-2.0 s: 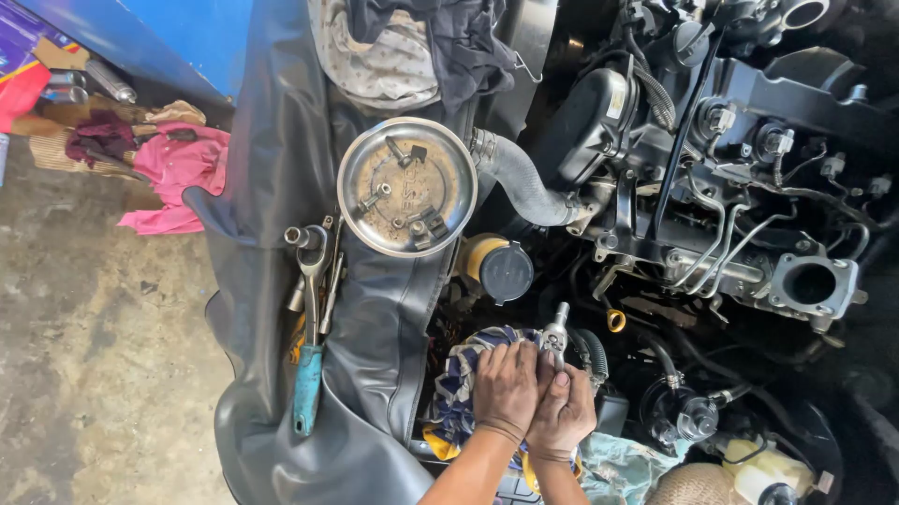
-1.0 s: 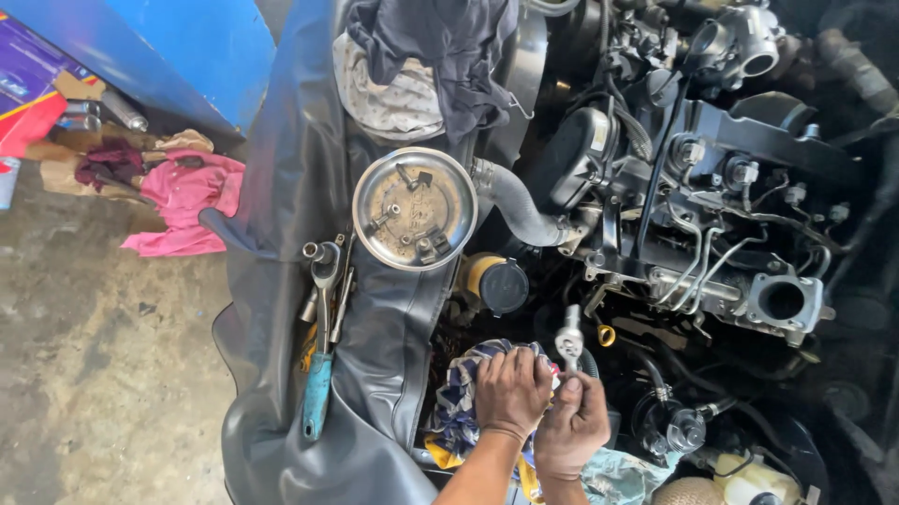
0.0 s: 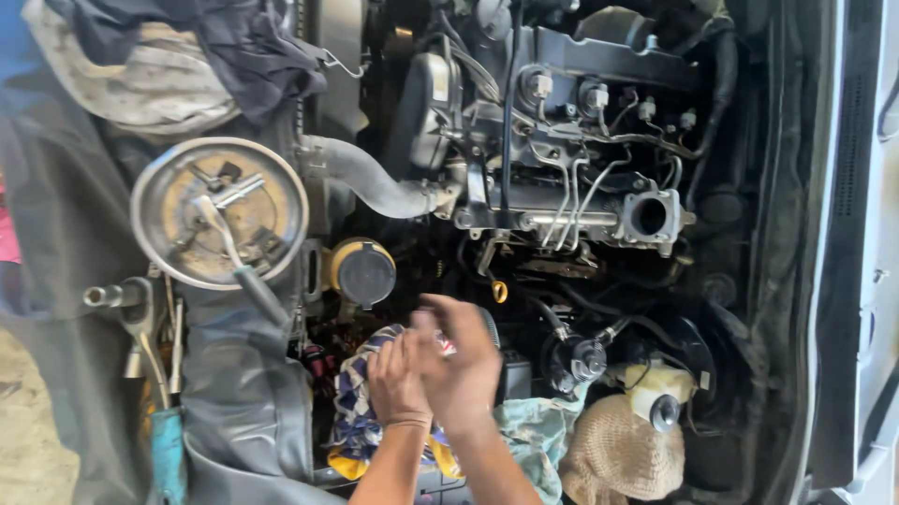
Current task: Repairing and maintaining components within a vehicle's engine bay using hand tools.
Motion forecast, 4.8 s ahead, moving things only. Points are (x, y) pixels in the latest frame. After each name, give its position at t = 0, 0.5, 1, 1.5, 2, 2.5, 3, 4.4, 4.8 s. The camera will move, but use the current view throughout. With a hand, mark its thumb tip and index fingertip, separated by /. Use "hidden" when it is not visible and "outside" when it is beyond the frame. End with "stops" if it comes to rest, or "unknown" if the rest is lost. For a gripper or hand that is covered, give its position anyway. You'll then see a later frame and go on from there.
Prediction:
large ratchet with teal handle: (162, 393) (162, 393) (162, 393) (162, 393) (162, 393) (162, 393) (147, 345) outside outside
steel socket extension bar: (138, 351) (138, 351) (138, 351) (138, 351) (138, 351) (138, 351) (138, 351) (74, 295) outside
short steel socket: (100, 297) (100, 297) (100, 297) (100, 297) (100, 297) (100, 297) (100, 297) outside outside
left hand: (431, 335)/(422, 343) (436, 336)/(425, 347) (437, 336)/(427, 344) (437, 332)/(428, 339) (434, 332)/(426, 341) (434, 327)/(425, 337) (426, 335)/(419, 339) (98, 335)/(65, 306) outside
right hand: (418, 319)/(427, 299) (602, 352)/(626, 341) (573, 312)/(578, 321) (564, 312)/(581, 332) (567, 318)/(576, 320) (533, 300)/(545, 298) (119, 404)/(152, 353) outside outside

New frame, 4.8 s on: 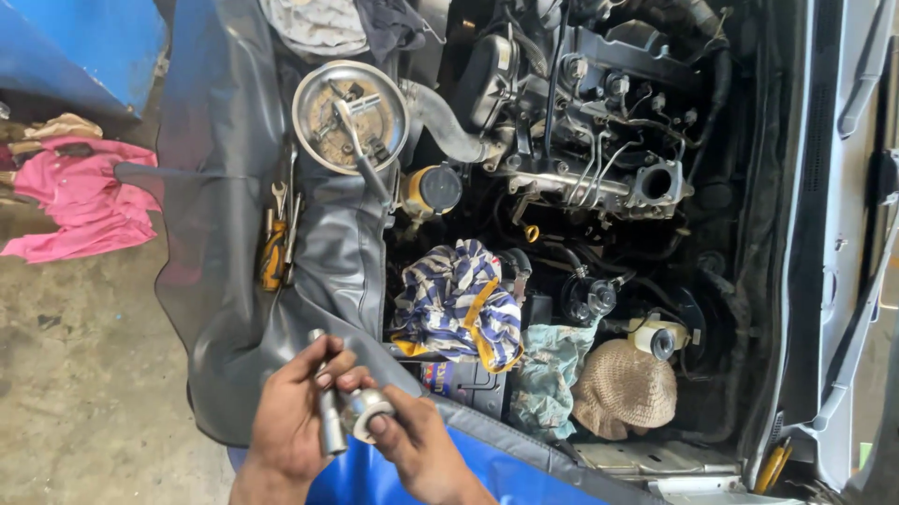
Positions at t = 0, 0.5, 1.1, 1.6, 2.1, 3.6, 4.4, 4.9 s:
large ratchet with teal handle: (369, 417) (434, 462) (520, 489) outside (588, 485) (719, 213) (736, 260) (717, 263)
steel socket extension bar: (326, 396) (392, 355) (479, 415) (465, 441) (480, 436) (680, 215) hidden hidden
short steel socket: (347, 391) (413, 409) (419, 377) (430, 381) (452, 382) hidden hidden hidden
left hand: (314, 340)/(331, 351) (389, 329)/(401, 348) (400, 321)/(412, 339) (413, 311)/(427, 337) (448, 322)/(459, 339) (615, 225)/(622, 212) (702, 224)/(707, 208) (692, 218)/(688, 221)
right hand: (370, 425)/(365, 420) (434, 473)/(443, 428) outside/(499, 481) outside/(518, 479) outside/(541, 500) (699, 203)/(713, 212) (740, 296)/(762, 290) (713, 293)/(720, 298)

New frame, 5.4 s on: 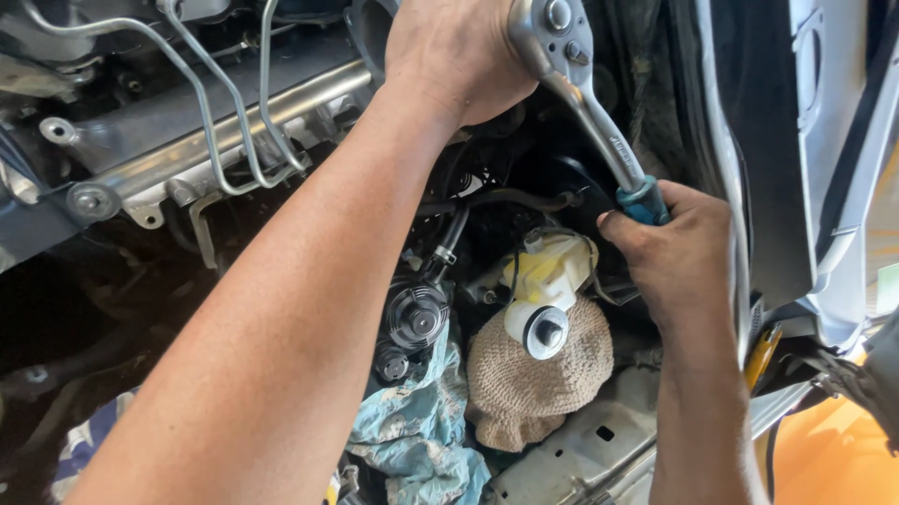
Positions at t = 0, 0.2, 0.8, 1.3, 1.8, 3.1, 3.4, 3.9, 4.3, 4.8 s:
large ratchet with teal handle: (607, 137) (608, 143) (633, 131) (626, 137) (553, 168) (600, 157) (652, 88) (600, 13) (605, 1) (562, 20)
left hand: (525, 49)/(518, 60) (533, 67)/(535, 48) (573, 52)/(582, 65) (545, 88)/(540, 100) outside/(560, 26) (543, 69)/(533, 71) outside outside outside outside
right hand: (607, 219)/(619, 229) (608, 213)/(625, 222) (630, 216)/(642, 226) (636, 198)/(659, 215) (505, 258)/(522, 268) (580, 243)/(593, 247) (626, 184)/(662, 167) (603, 109)/(636, 88) (609, 118)/(625, 85) (550, 135)/(581, 121)

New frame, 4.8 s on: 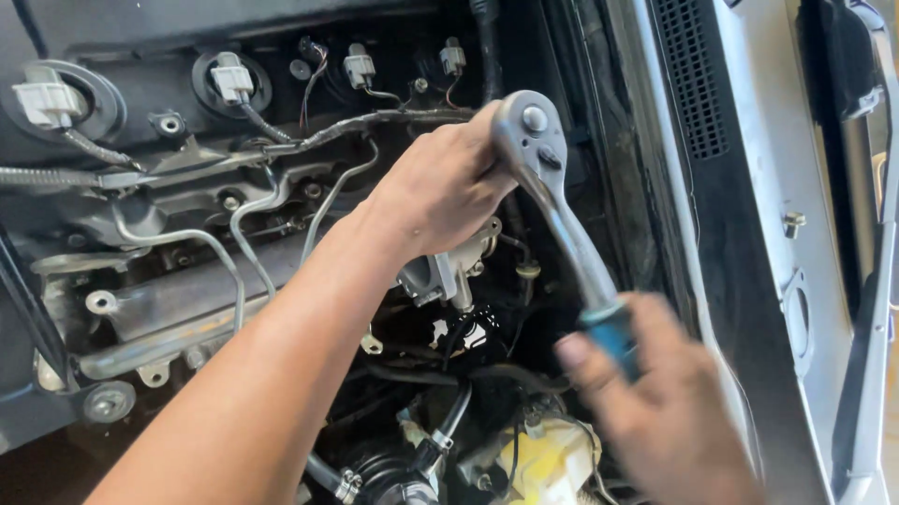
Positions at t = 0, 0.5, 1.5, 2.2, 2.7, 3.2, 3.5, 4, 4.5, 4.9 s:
large ratchet with teal handle: (579, 252) (524, 286) (512, 292) (483, 292) (699, 448) outside outside outside outside outside
left hand: (520, 163)/(517, 137) (510, 181)/(501, 159) (500, 189)/(493, 178) (464, 202)/(465, 203) (525, 254)/(519, 241) outside unknown
right hand: (569, 341)/(597, 325) (496, 382)/(480, 354) (462, 418)/(453, 389) (429, 418)/(425, 388) (622, 485)/(621, 407) outside unknown

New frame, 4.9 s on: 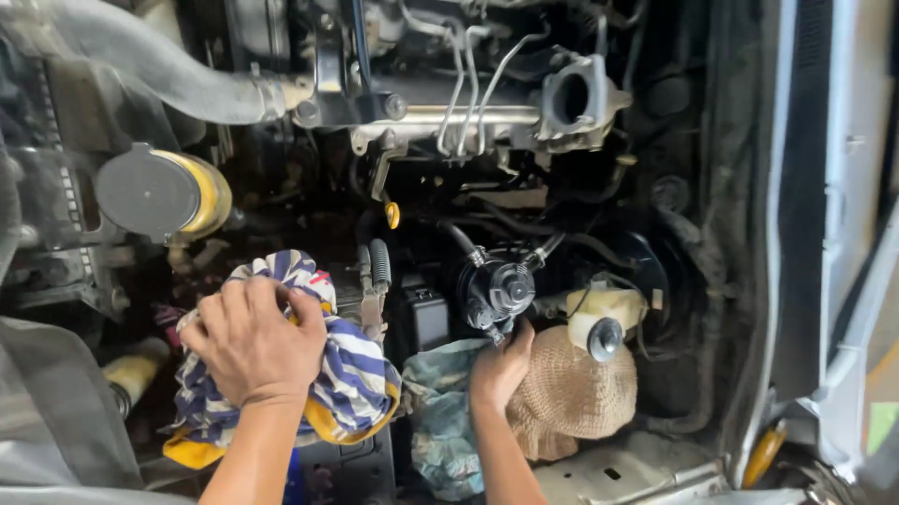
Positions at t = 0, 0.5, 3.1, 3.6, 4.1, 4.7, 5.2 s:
left hand: (293, 299)/(270, 304) (297, 297)/(275, 285) (284, 302)/(259, 298) (285, 300)/(261, 298) (290, 300)/(267, 294) (304, 301)/(286, 300) (386, 176)/(373, 187)
right hand: (503, 338)/(520, 322) (490, 346)/(510, 337) unknown

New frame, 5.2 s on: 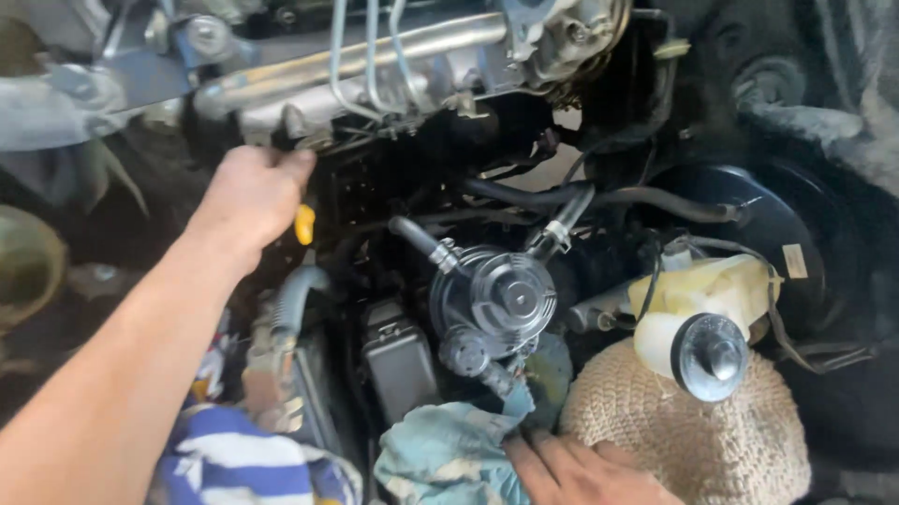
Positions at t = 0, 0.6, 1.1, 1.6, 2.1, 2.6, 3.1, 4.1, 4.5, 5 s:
left hand: (309, 160)/(306, 183) (330, 162)/(319, 179) (335, 155)/(322, 171) (340, 165)/(321, 178) (326, 185)/(311, 200) (346, 181)/(325, 195) (341, 184)/(323, 186) (341, 191)/(317, 166) (331, 188)/(309, 173) (322, 181)/(301, 182)
right hand: (552, 480)/(526, 431) (545, 455)/(523, 422) (545, 467)/(525, 438) (579, 339)/(575, 308) (437, 183)/(469, 176) (472, 181)/(478, 173) (451, 182)/(449, 153) (466, 138)/(464, 150) (451, 144)/(447, 139) (501, 179)/(517, 147)

